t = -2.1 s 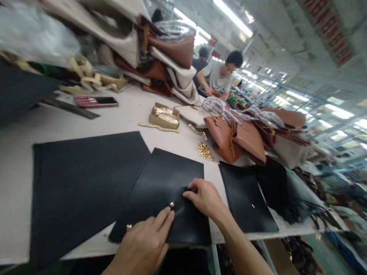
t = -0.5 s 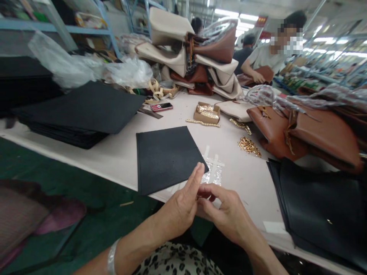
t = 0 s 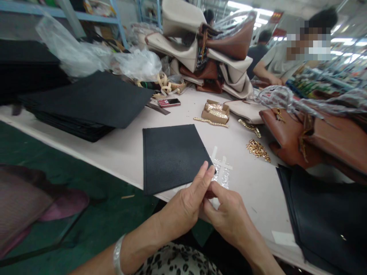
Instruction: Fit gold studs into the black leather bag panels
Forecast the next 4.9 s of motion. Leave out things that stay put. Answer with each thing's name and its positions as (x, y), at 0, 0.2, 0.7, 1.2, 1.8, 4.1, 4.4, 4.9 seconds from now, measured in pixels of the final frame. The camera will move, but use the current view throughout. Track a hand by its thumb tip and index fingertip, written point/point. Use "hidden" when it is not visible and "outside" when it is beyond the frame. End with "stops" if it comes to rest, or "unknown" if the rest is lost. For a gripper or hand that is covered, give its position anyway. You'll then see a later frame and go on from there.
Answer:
black leather panel: (174, 157) (174, 157) (174, 157) (162, 179) (150, 185) hidden (212, 181) (210, 177)
small gold stud: hidden hidden (189, 174) (176, 172) (156, 181) hidden hidden (210, 187)
left hand: (200, 199)/(212, 170) (200, 200)/(213, 171) (178, 190)/(184, 163) (156, 203)/(159, 220) (140, 202)/(149, 207) unknown
right hand: (206, 200)/(199, 196) (203, 196)/(200, 191) (190, 173)/(189, 173) (177, 169)/(175, 170) (156, 181)/(156, 178) (260, 155)/(257, 155) (245, 161)/(244, 162) (213, 184)/(210, 188)

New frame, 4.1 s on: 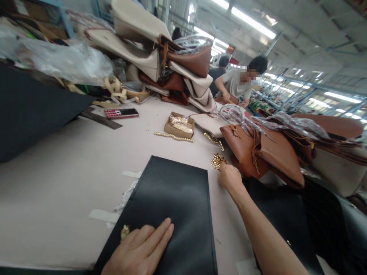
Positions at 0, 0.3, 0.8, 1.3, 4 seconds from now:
black leather panel: hidden (177, 215) (176, 209) (177, 207) hidden
right hand: (224, 173)/(222, 172) (210, 182)/(210, 182) (172, 225)/(169, 232) (172, 223)/(173, 229) (72, 170)/(114, 150)

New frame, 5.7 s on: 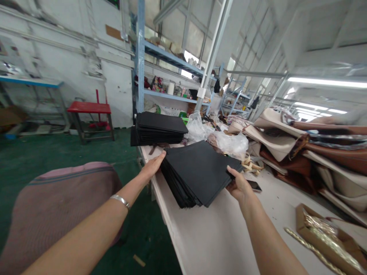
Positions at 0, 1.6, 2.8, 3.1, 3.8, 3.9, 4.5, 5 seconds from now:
black leather panel: (202, 170) (249, 256) outside outside (301, 248) (305, 245) outside outside
stack of plain black leather panels: (198, 176) (240, 265) outside outside stops
right hand: (225, 168)/(226, 169) outside/(263, 266) outside outside outside outside outside unknown

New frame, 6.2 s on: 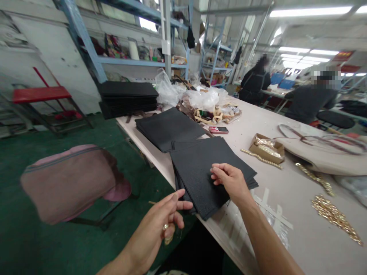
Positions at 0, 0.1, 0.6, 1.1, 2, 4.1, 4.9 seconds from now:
black leather panel: (209, 170) (210, 169) (207, 169) (251, 246) outside (275, 250) (280, 243)
small gold stud: (211, 170) (211, 167) hidden hidden (260, 265) (283, 260) (289, 259)
right hand: (213, 166)/(210, 166) (212, 167)/(210, 167) (211, 175)/(209, 171) (261, 221)/(254, 213) (263, 266)/(261, 268) (339, 217)/(332, 214) (295, 261)/(289, 265)

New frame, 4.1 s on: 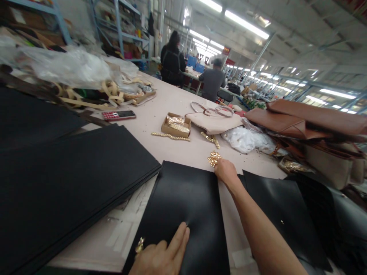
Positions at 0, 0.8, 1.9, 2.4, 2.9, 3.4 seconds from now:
black leather panel: (185, 218) (183, 212) (186, 214) (188, 213) (278, 214) (273, 216)
small gold stud: (187, 224) (186, 224) (188, 221) (188, 224) (282, 221) (280, 222)
left hand: (167, 264)/(188, 231) (181, 272)/(188, 234) unknown
right hand: (220, 165)/(218, 164) (189, 223)/(187, 228) (217, 207)/(225, 196) (213, 204)/(218, 184) (312, 214)/(313, 204) (297, 216)/(295, 207)

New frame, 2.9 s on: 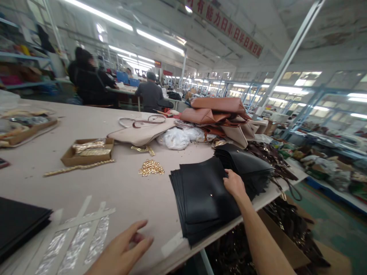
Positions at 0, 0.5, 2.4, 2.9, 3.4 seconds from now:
black leather panel: (208, 191) (200, 196) (246, 157) (243, 153) (231, 144)
stack of studded black leather panels: (204, 202) (199, 204) (239, 165) (236, 164) (236, 164)
small gold stud: (211, 195) (206, 198) hidden (240, 146) (233, 148)
left hand: (155, 230)/(152, 219) (185, 201)/(180, 206) (175, 198)/(173, 204) (176, 198)/(173, 203) (153, 188)/(162, 195)
right hand: (224, 178)/(224, 170) (219, 185)/(218, 179) (254, 153)/(251, 153) (252, 147)/(248, 148) (250, 134)/(241, 127)

